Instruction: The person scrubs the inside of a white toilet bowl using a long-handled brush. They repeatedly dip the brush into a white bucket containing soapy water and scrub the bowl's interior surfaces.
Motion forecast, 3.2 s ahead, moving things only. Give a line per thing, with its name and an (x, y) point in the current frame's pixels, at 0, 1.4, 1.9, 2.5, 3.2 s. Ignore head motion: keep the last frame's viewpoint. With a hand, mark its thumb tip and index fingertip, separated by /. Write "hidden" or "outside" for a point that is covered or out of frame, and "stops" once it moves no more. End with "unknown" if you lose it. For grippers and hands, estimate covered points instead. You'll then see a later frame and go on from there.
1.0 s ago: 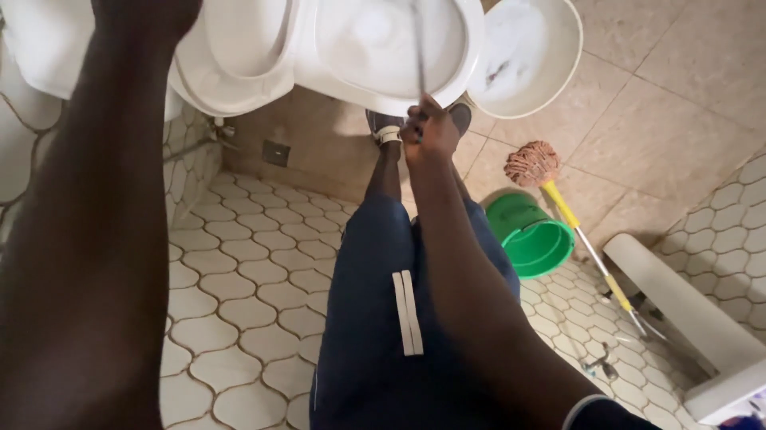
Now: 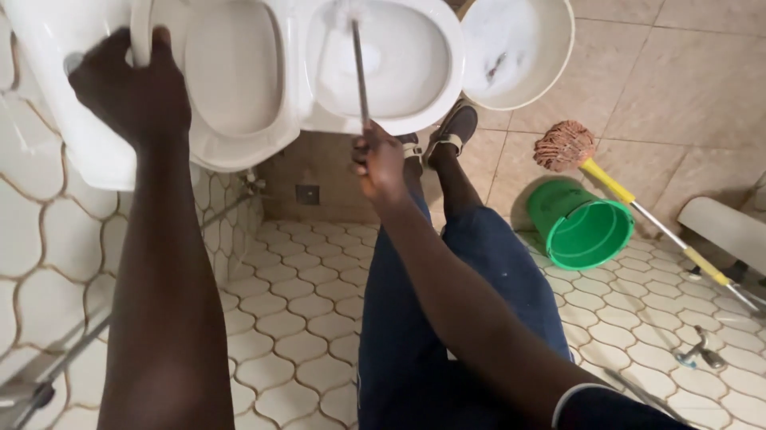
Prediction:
long-handled toilet brush with blue and white bristles: (360, 79) (367, 79) (346, 96) (354, 92) (358, 123)
right hand: (377, 124)/(371, 122) (380, 140)/(377, 137) (373, 150)/(372, 148) (376, 143)/(373, 147) (383, 156)/(388, 152)

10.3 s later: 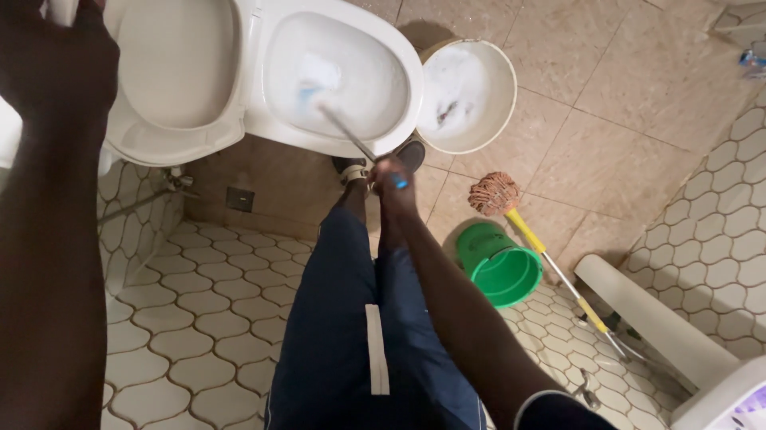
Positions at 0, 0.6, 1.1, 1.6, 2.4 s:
long-handled toilet brush with blue and white bristles: (348, 134) (364, 124) (336, 137) (374, 135) (307, 94)
left hand: (88, 19)/outside (110, 19)/outside (107, 27)/(75, 3) (108, 20)/outside outside
right hand: (392, 157)/(386, 170) (362, 159)/(362, 164) (354, 168)/(351, 168) (384, 165)/(377, 179) (289, 105)/(291, 128)

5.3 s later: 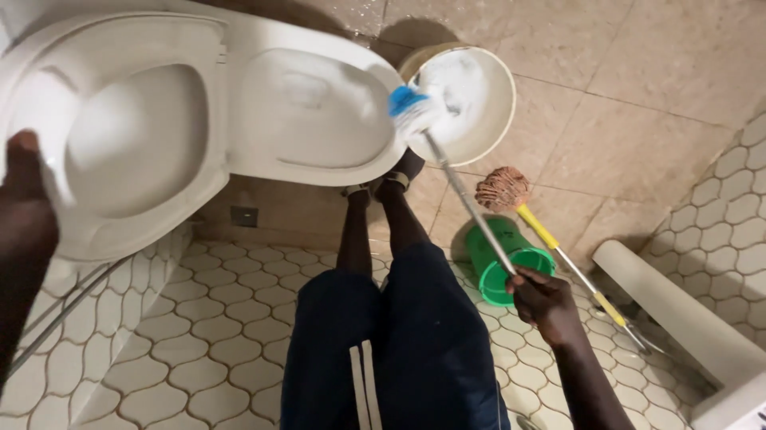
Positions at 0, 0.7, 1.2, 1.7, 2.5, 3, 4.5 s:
long-handled toilet brush with blue and white bristles: (462, 193) (379, 134) (386, 147) (351, 127) (263, 140) (319, 157) (268, 152)
left hand: (32, 149)/(22, 145) (25, 146)/outside (32, 128)/outside (32, 142)/outside (36, 142)/outside (32, 151)/outside (20, 151)/outside
right hand: (514, 276)/(505, 268) (418, 188)/(418, 181) (426, 173)/(427, 168) (394, 155)/(397, 152) (288, 189)/(283, 189) (295, 172)/(293, 172) (286, 180)/(286, 183)

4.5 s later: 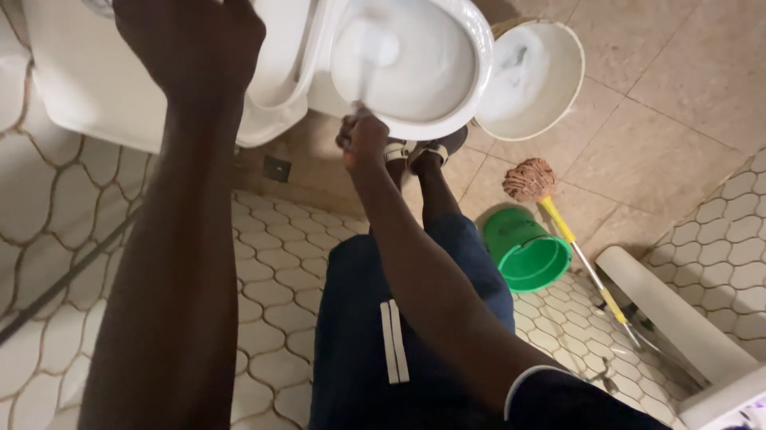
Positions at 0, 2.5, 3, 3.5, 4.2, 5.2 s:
long-handled toilet brush with blue and white bristles: (363, 79) (411, 94) (444, 102) (463, 109) (448, 144) (494, 103)
right hand: (374, 111)/(373, 115) (428, 134)/(433, 132) (467, 150)/(466, 146) (491, 148)/(493, 149) (479, 180)/(482, 180) (544, 128)/(537, 114)

